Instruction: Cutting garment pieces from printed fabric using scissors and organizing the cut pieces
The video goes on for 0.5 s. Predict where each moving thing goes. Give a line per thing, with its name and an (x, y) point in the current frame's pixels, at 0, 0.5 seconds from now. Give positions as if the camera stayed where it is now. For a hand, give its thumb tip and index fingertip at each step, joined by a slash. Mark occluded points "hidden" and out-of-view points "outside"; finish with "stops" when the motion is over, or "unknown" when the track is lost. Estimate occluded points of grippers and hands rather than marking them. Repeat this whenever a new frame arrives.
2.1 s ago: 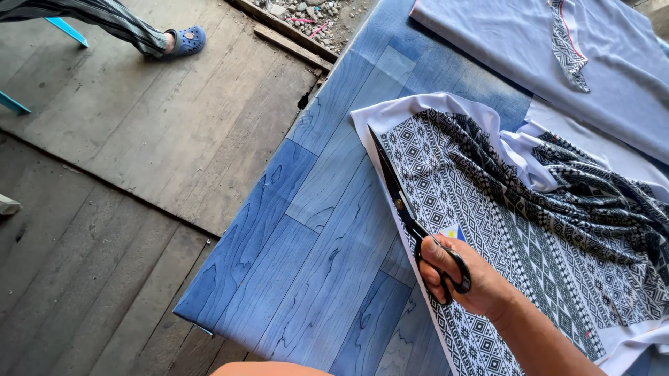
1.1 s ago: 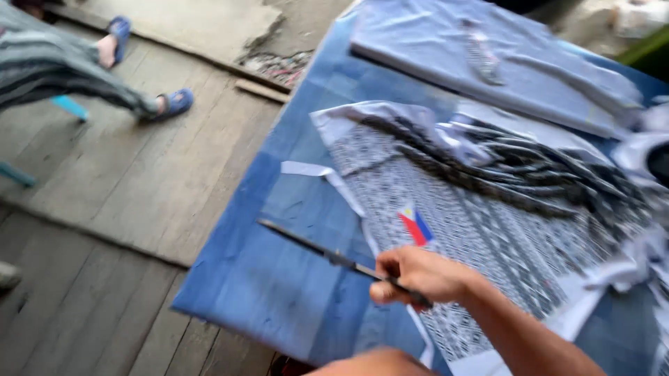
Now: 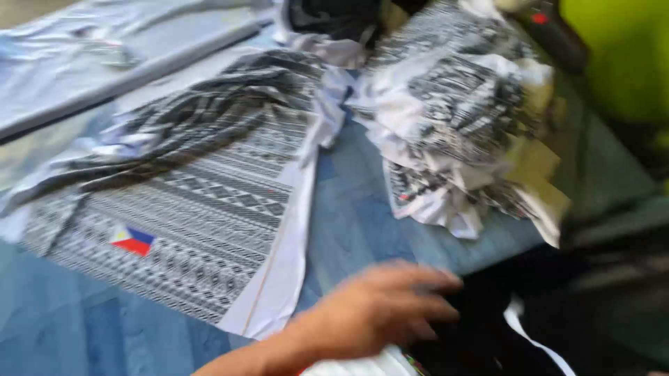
black scissors: (425, 249) (380, 231)
black-and-white patterned fabric sheet: (199, 183) (222, 215)
left hand: (427, 326)/(449, 315) (218, 329)/(187, 289)

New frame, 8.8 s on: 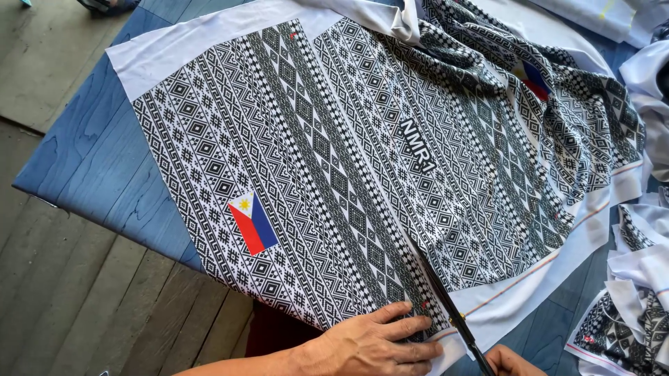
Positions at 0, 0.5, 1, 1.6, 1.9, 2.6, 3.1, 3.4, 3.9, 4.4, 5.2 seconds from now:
black scissors: hidden hidden (446, 299) (445, 287) (437, 279) (436, 274) (429, 266) (428, 259) (416, 240) (407, 224) (401, 202)
left hand: (415, 361)/(426, 365) (408, 360)/(438, 355) (408, 354)/(440, 351) (408, 363)/(440, 350) (314, 246)/(307, 203) (260, 232)/(234, 161) (260, 232)/(234, 162) (260, 232)/(234, 159) (261, 233)/(234, 161) stops

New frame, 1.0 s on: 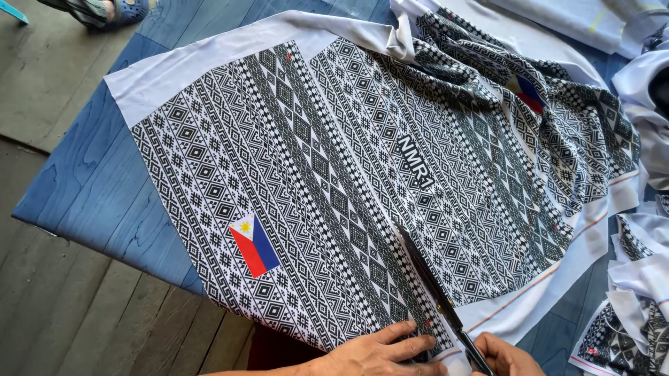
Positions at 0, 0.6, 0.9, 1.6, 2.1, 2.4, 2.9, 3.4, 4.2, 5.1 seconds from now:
black scissors: (447, 311) (445, 299) (438, 291) (437, 287) (429, 279) (428, 273) (416, 255) (406, 239) (398, 219) (375, 180)
left hand: (410, 373)/(443, 369) outside/(443, 369) (313, 269)/(305, 226) (258, 255)/(230, 185) (258, 254)/(230, 186) (259, 255)/(230, 184) (259, 255)/(230, 185) (260, 256)/(230, 189) stops
right hand: (467, 367)/(477, 361) (465, 351)/(470, 347) (457, 338)/(465, 339) (454, 329)/(455, 331) (441, 325)/(451, 326) (445, 319)/(451, 319) (432, 303)/(441, 308) (420, 281)/(426, 291) (415, 257)/(420, 273) (393, 215)/(406, 235)

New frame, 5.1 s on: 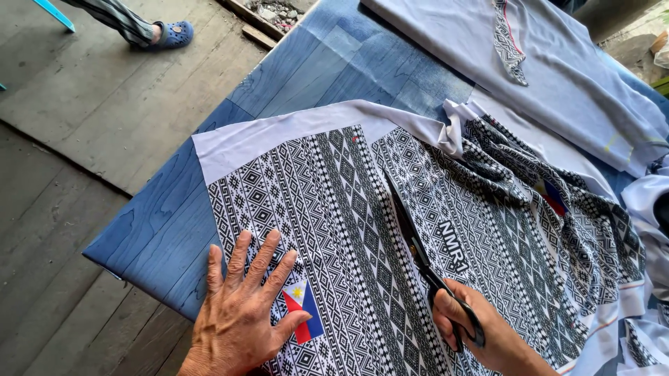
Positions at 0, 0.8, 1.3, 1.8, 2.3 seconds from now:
black scissors: (419, 257) (409, 240) (404, 224) (398, 205) (396, 205)
right hand: (437, 296)/(444, 314) (422, 277)/(431, 297) (419, 256)/(425, 275) (419, 232)/(415, 253) (418, 233)/(410, 254)

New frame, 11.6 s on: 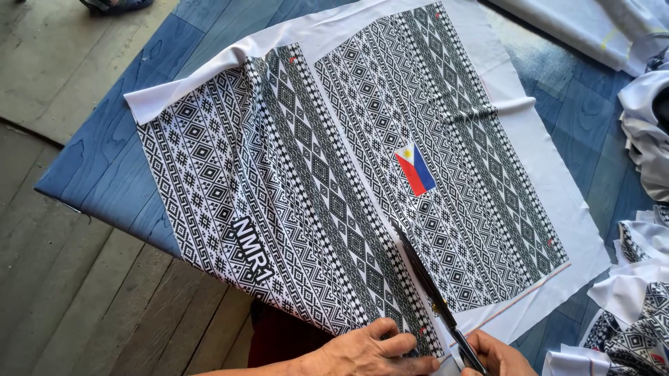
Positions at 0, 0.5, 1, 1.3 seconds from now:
black scissors: (442, 310) (440, 306) (434, 291) (428, 281)
left hand: (410, 375)/(434, 368) (409, 373)/(437, 364) (401, 340)/(404, 337) (413, 345)/(397, 344)
right hand: (461, 367)/(467, 360) (458, 359)/(466, 354) (454, 339)/(453, 337) (451, 325)/(432, 324)

